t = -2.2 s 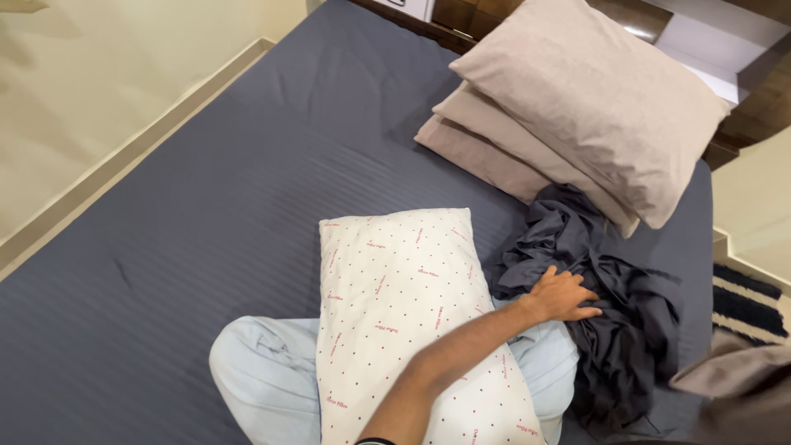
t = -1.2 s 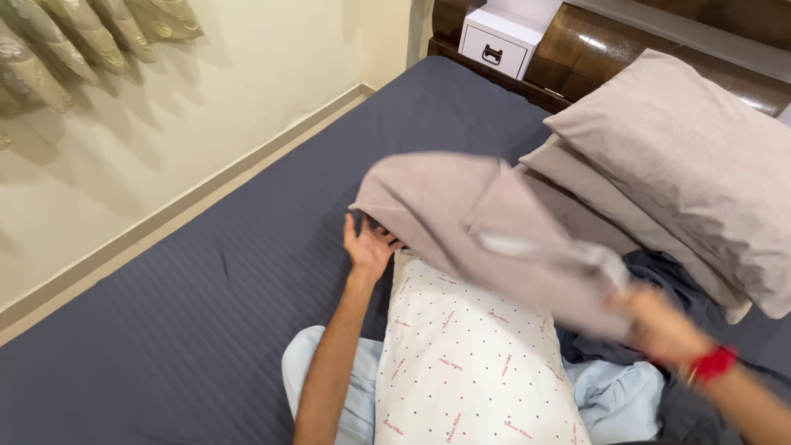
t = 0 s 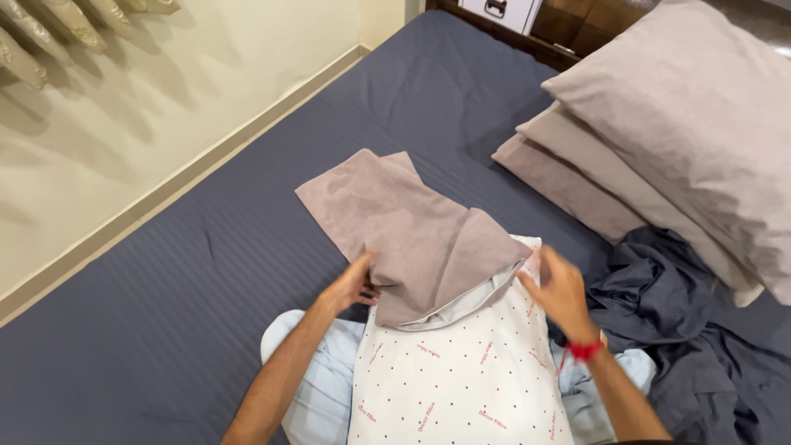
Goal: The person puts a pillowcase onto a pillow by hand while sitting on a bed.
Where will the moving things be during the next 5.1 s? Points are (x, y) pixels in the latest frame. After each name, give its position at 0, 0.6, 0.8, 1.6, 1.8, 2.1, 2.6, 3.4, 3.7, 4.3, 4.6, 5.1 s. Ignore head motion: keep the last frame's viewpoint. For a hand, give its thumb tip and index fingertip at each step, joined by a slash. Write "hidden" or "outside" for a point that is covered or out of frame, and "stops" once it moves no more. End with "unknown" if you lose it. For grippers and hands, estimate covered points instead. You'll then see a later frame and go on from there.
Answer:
white dotted pillow: (455, 371) (455, 371) (455, 371) (449, 334) (446, 336) (448, 334) (450, 336) (447, 339) (459, 341) (457, 346) stops
taupe pillowcase: (408, 241) (445, 107) (455, 146) (449, 177) (448, 175) (450, 175) (452, 175) (446, 177) (453, 178) (447, 183) stops
left hand: (372, 254)/(377, 276) (360, 76)/(341, 71) (368, 154)/(341, 141) (401, 234)/(398, 231) (398, 229)/(396, 228) (390, 223)/(390, 219) (396, 229)/(397, 225) (399, 251)/(405, 245) (395, 255)/(399, 251) (496, 265)/(484, 249) (493, 268)/(483, 250) (488, 266)/(475, 248)
right hand: (518, 279)/(523, 259) (570, 127)/(575, 121) (551, 207)/(545, 191) (411, 252)/(418, 233) (399, 265)/(419, 232) (412, 269)/(430, 250) (413, 266)/(411, 235) (407, 262)/(411, 252) (469, 236)/(473, 232) (509, 229)/(510, 224) (525, 238)/(533, 225) (530, 239)/(535, 235)

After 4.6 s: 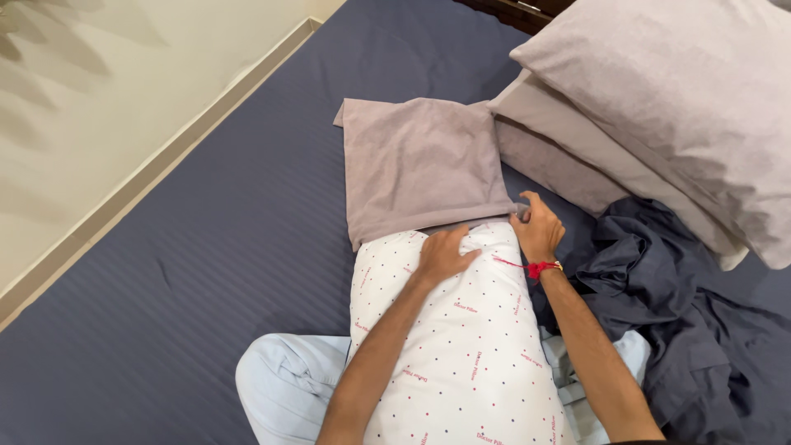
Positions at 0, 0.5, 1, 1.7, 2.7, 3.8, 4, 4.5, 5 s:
white dotted pillow: (447, 346) (449, 355) (457, 358) (456, 371) (453, 359) (452, 361) (451, 360) (453, 367) (452, 369)
left hand: (480, 254)/(467, 236) (474, 255)/(459, 237) (452, 223)/(452, 213) (385, 250)/(385, 243) (375, 257)/(378, 244) (453, 245)/(453, 250) (464, 246)/(464, 248) (485, 262)/(485, 240) (455, 246)/(456, 235)
right hand: (511, 217)/(518, 203) (517, 219)/(522, 214) (508, 230)/(516, 228) (510, 246)/(498, 230) (516, 236)/(521, 231) (522, 230)/(525, 224) (518, 234)/(521, 227) (515, 234)/(520, 230) (504, 250)/(509, 248)

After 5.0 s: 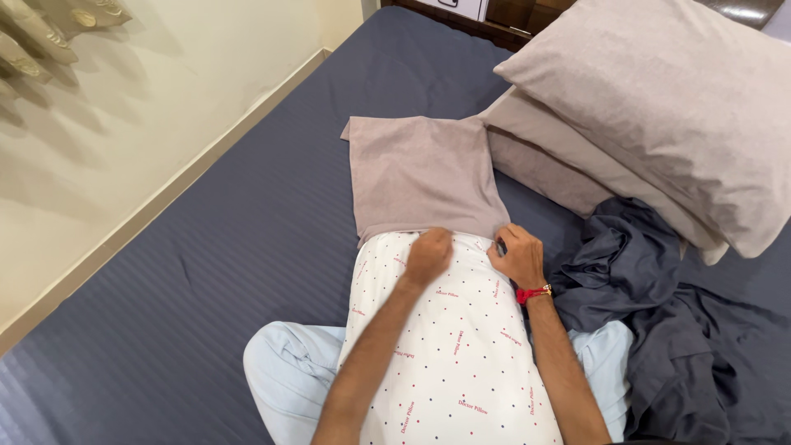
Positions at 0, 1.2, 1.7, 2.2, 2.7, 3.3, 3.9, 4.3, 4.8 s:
white dotted pillow: (442, 346) (446, 347) (474, 294) (450, 313) (465, 301) (452, 300) (451, 304) (451, 304) (456, 309)
taupe pillowcase: (425, 177) (424, 182) (451, 126) (418, 167) (432, 159) (418, 168) (420, 173) (423, 172) (429, 172)
left hand: (449, 242)/(451, 232) (369, 254)/(366, 246) (512, 166)/(528, 137) (397, 242)/(384, 218) (399, 242)/(391, 218) (396, 243)/(391, 218) (440, 241)/(442, 220) (439, 243)/(439, 222) (399, 216)/(400, 214)
right hand: (493, 243)/(498, 241) (467, 258)/(466, 243) (477, 215)/(477, 205) (503, 213)/(501, 207) (397, 193)/(393, 190) (452, 178)/(447, 168) (490, 195)/(492, 182) (498, 220)/(494, 212) (465, 209)/(468, 208)

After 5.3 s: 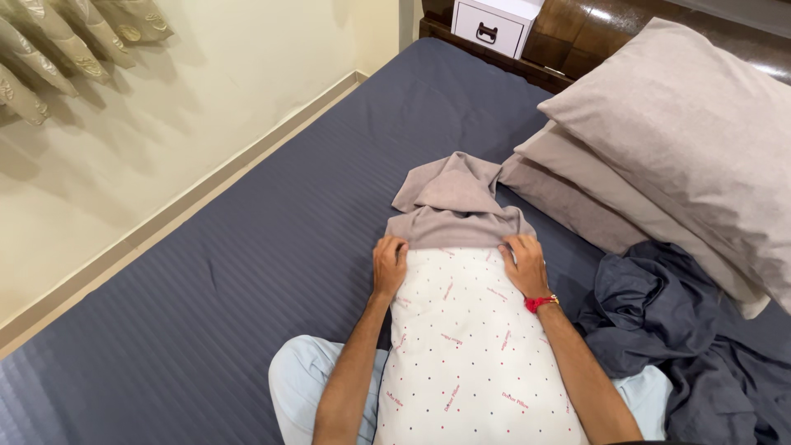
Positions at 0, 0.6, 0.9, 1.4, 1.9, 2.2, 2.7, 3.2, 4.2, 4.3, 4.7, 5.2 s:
white dotted pillow: (467, 344) (494, 311) (423, 338) (434, 340) (445, 350) (441, 346) (440, 348) (439, 351) (443, 355) (442, 353) (439, 343) (506, 324)
taupe pillowcase: (456, 205) (477, 143) (414, 197) (429, 200) (435, 210) (427, 207) (432, 213) (431, 214) (435, 221) (434, 223) (432, 204) (423, 198)
left hand: (406, 248)/(405, 248) (543, 200)/(556, 170) (406, 247)/(403, 235) (406, 277)/(386, 254) (423, 293)/(411, 273) (395, 270)/(383, 257) (394, 268)/(395, 256) (436, 280)/(433, 257) (391, 266)/(389, 261) (387, 266)/(384, 266) (398, 254)/(392, 227) (407, 269)/(389, 252)
right hand: (501, 249)/(505, 239) (509, 238)/(510, 231) (568, 254)/(567, 249) (390, 227)/(384, 223) (386, 258)/(386, 255) (414, 251)/(413, 247) (464, 254)/(463, 248) (508, 260)/(514, 246) (485, 271)/(488, 269) (481, 267)/(487, 270) (483, 271)/(483, 259) (569, 271)/(546, 280)

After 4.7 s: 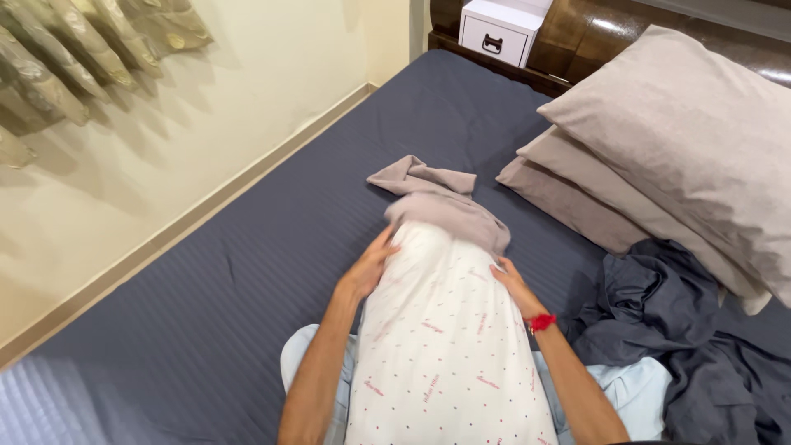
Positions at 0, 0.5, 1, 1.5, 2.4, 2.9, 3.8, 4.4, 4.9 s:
white dotted pillow: (445, 336) (511, 319) (461, 325) (462, 322) (465, 313) (462, 306) (458, 334) (450, 332) (450, 333)
taupe pillowcase: (439, 204) (430, 198) (447, 201) (447, 199) (431, 210) (439, 177) (438, 207) stops
left hand: (405, 248)/(400, 224) (414, 265)/(397, 249) (400, 256)/(397, 249) (423, 233)/(423, 222) (410, 256)/(399, 239) (408, 259)/(393, 251) (450, 267)/(449, 260) (469, 281)/(464, 261) (457, 266)/(457, 257)
right hand: (488, 267)/(488, 257) (572, 266)/(550, 277) (548, 313)/(549, 307) (483, 233)/(483, 223) (430, 210)/(421, 207) (480, 132)/(479, 112) (486, 262)/(487, 255) (511, 262)/(512, 250) (478, 259)/(475, 250)

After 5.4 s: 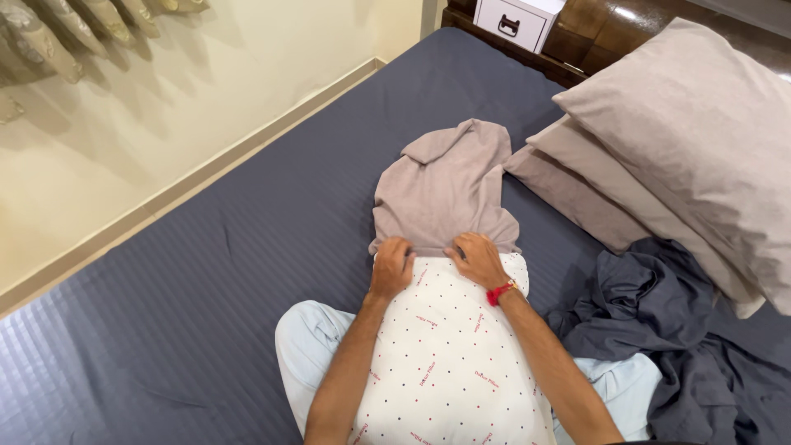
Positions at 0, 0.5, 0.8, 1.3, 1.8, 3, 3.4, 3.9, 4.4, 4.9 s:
white dotted pillow: (452, 324) (454, 321) (455, 320) (454, 321) (453, 326) (450, 326) (508, 280) (469, 290) (472, 295) (465, 290)
taupe pillowcase: (445, 194) (446, 199) (444, 191) (446, 191) (452, 192) (454, 199) (526, 132) (468, 176) (472, 187) (466, 182)
left hand: (414, 255)/(411, 249) (389, 253)/(388, 254) (390, 246)/(384, 238) (484, 272)/(485, 237) (471, 265)/(477, 257) (387, 252)/(386, 251) (510, 214)/(526, 193) (430, 275)/(414, 252) (420, 249)/(415, 231) (411, 224)/(411, 213)
right hand: (447, 252)/(454, 245) (418, 259)/(421, 251) (501, 249)/(504, 237) (516, 257)/(525, 245) (505, 264)/(502, 251) (492, 276)/(496, 265) (516, 255)/(517, 244) (508, 225)/(505, 216) (412, 225)/(414, 226) (463, 216)/(463, 210)

